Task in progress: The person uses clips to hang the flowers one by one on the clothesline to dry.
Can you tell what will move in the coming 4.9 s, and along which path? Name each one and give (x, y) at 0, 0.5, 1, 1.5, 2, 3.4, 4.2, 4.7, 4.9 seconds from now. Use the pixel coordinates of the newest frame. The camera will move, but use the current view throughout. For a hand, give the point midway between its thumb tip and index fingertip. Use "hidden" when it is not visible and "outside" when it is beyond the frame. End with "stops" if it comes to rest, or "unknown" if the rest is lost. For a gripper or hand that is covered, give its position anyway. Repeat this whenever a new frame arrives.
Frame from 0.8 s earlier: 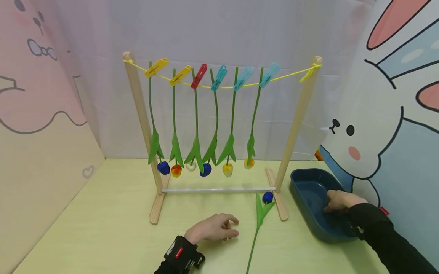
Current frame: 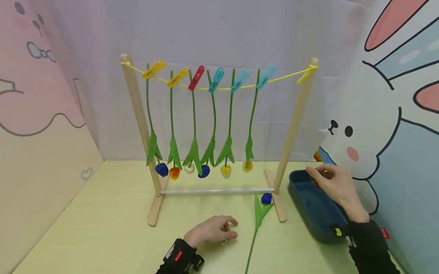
blue tulip with green stem: (257, 226) (257, 226) (257, 227) (255, 225) (246, 225) (238, 222) (229, 200) (228, 196) (229, 196)
dark red clothespin: (315, 180) (294, 180) (294, 178) (293, 178) (292, 179) (296, 180) stops
left hand: (237, 233) (247, 237) (248, 248) (248, 248) (240, 235) (232, 232) (227, 202) (224, 192) (226, 188)
right hand: (308, 174) (292, 172) (294, 167) (291, 169) (290, 169) (294, 168) (295, 170) (296, 167) (297, 163)

